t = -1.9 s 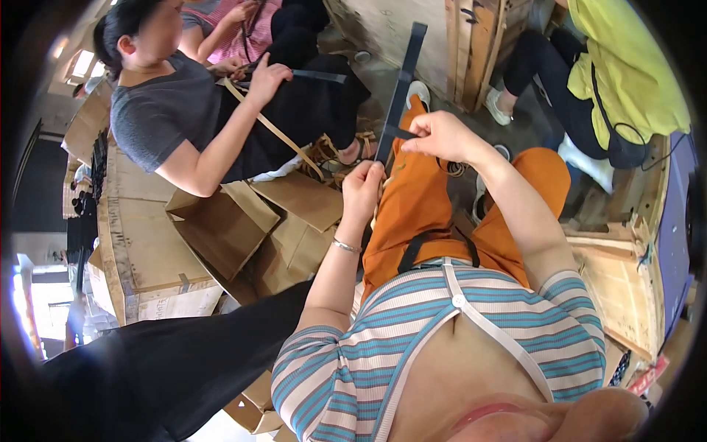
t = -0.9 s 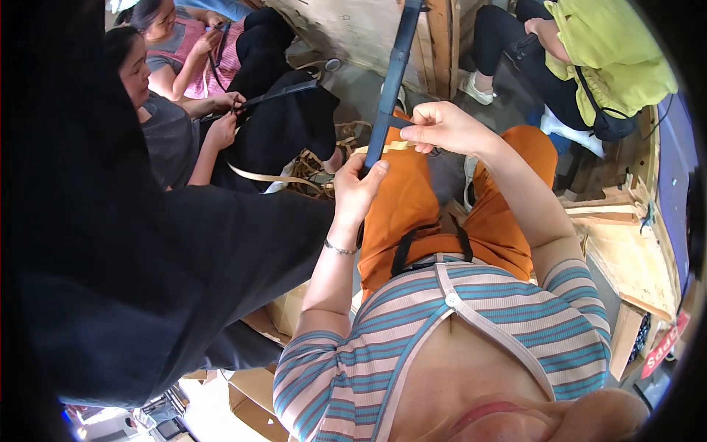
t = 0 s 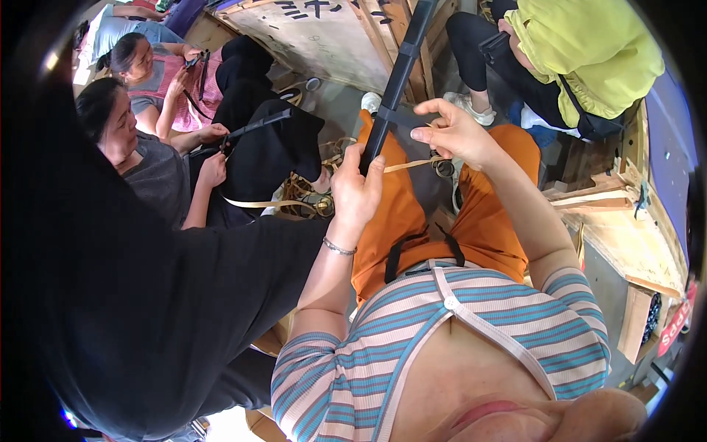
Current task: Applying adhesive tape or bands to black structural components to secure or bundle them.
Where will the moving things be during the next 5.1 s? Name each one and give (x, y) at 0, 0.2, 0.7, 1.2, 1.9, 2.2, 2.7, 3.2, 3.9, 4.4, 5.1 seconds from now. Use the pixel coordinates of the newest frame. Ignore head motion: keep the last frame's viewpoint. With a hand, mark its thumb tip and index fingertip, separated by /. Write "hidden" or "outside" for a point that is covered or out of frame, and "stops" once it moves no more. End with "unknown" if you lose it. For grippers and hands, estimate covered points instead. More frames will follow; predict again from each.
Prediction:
long black bar bundle: (376, 137) (367, 139) (357, 144) (358, 147) (353, 142) (346, 142) (353, 146) (359, 145) (339, 146) (302, 158) (282, 177)
black tape strip with tan backing: (418, 124) (412, 125) (405, 126) (398, 130) (387, 133) (388, 141) (386, 137) (392, 136) (380, 119) (313, 95) (276, 148)
left hand: (381, 157)/(368, 149) (372, 155)/(358, 148) (354, 160)/(358, 161) (348, 166)/(366, 169) (353, 153)/(361, 161) (352, 150)/(346, 157) (353, 157)/(351, 161) (348, 163)/(363, 174) (339, 167)/(349, 179) (291, 167)/(326, 177) (288, 196)/(315, 198)
right hand: (415, 130)/(423, 128) (412, 125)/(419, 134) (406, 123)/(422, 136) (400, 127)/(404, 134) (388, 133)/(400, 139) (388, 140)/(401, 147) (388, 138)/(402, 142) (377, 138)/(390, 139) (375, 125)/(388, 126) (297, 121)/(313, 91) (270, 172)/(267, 136)

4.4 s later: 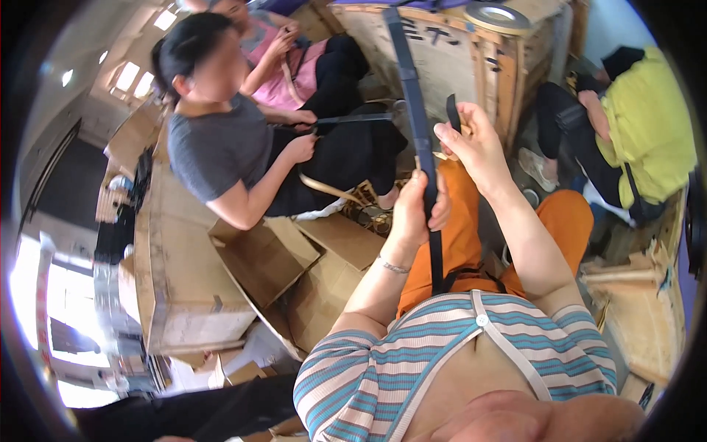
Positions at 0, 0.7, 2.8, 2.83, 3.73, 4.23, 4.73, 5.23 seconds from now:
long black bar bundle: (425, 164) (397, 173) (448, 182) (447, 188) (413, 213) (438, 218) stops
black tape strip with tan backing: (453, 115) (403, 145) (466, 185) (462, 183) (446, 220) (465, 219) (453, 224) (450, 225)
left hand: (413, 167)/(440, 187) (393, 193)/(418, 204) (448, 202)/(450, 207) (457, 203)/(460, 208) (434, 213)/(430, 217) (437, 239)/(448, 225) (433, 237)/(447, 226) (426, 237)/(446, 229)
right hand: (436, 130)/(450, 112) (390, 164)/(398, 132) (452, 192)/(449, 183) (462, 189)/(459, 183) (452, 222)/(458, 220) (473, 219)/(475, 222) (446, 224)/(455, 226) (443, 226)/(454, 227)

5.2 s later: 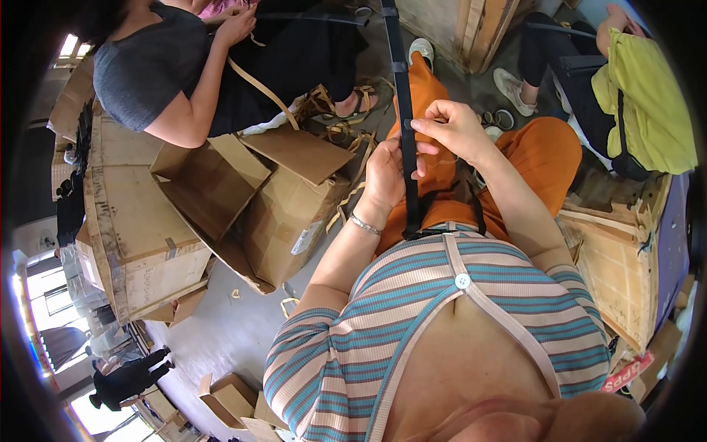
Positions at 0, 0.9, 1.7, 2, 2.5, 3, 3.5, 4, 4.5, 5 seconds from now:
long black bar bundle: (405, 119) (401, 116) (401, 111) (401, 109) (401, 110) (400, 112) (406, 115) (414, 87) (407, 67) (409, 67)
black tape strip with tan backing: (424, 124) (420, 114) (419, 111) (419, 112) (418, 115) (418, 112) (428, 123) (437, 109) (436, 101) (437, 100)
left hand: (394, 138)/(419, 128) (393, 129)/(413, 115) unknown
right hand: (415, 124)/(428, 126) (415, 113)/(428, 118) (406, 111)/(423, 116) (407, 113)/(423, 118) (405, 116)/(421, 121) (405, 114)/(422, 116) (420, 128)/(429, 126) (437, 112)/(456, 115) (437, 102)/(456, 110) (436, 104)/(460, 111)

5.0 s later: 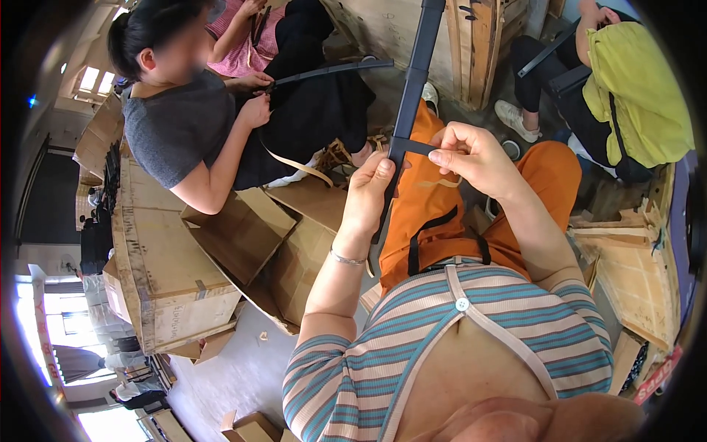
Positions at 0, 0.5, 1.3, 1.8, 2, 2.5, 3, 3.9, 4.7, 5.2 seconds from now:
long black bar bundle: (404, 124) (392, 119) (399, 126) (396, 128) (397, 128) (382, 133) (356, 131) (429, 149) (409, 118) (391, 121)
black tape strip with tan backing: (431, 151) (425, 146) (420, 154) (422, 155) (422, 152) (420, 147) (459, 141) (438, 133) (431, 172) (431, 180)
left hand: (389, 158)/(406, 165) (381, 147)/(398, 163) (386, 151)/(407, 162) (391, 153)/(401, 170) (393, 153)/(404, 171) (388, 160)/(402, 176) (358, 140)/(380, 171) (432, 227)/(437, 234) (420, 174)/(421, 175) (413, 179)/(409, 181)
right hand: (430, 156)/(452, 158) (428, 150)/(450, 151) (417, 157)/(432, 156) (415, 160)/(422, 157) (417, 158)/(422, 154) (412, 143)/(419, 141) (449, 137)/(455, 142) (436, 136)/(435, 133) (432, 180)/(430, 174) (429, 186)/(426, 177)

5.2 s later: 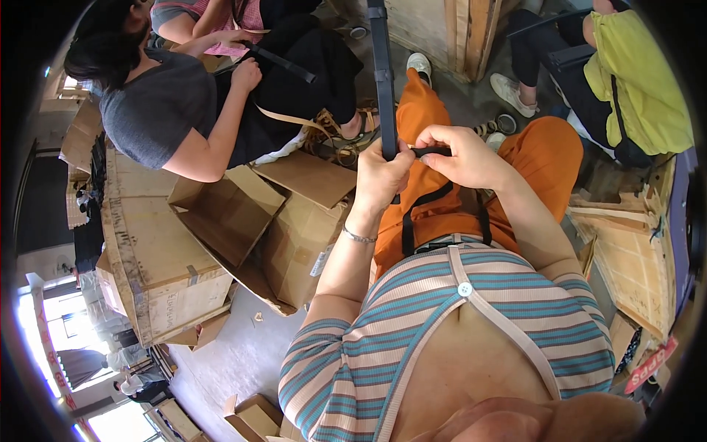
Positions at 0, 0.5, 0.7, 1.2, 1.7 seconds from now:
black tape strip with tan backing: (429, 151) (442, 133) (435, 124) (414, 125) (411, 126)
left hand: (409, 150)/(405, 153) (386, 128)/(411, 140) (358, 120)/(407, 124) (380, 133)/(409, 138) (379, 130)/(409, 133)
right hand: (427, 158)/(423, 149) (436, 143)/(435, 131) (432, 134)/(426, 122) (403, 126)/(402, 129) (404, 131)/(398, 125)

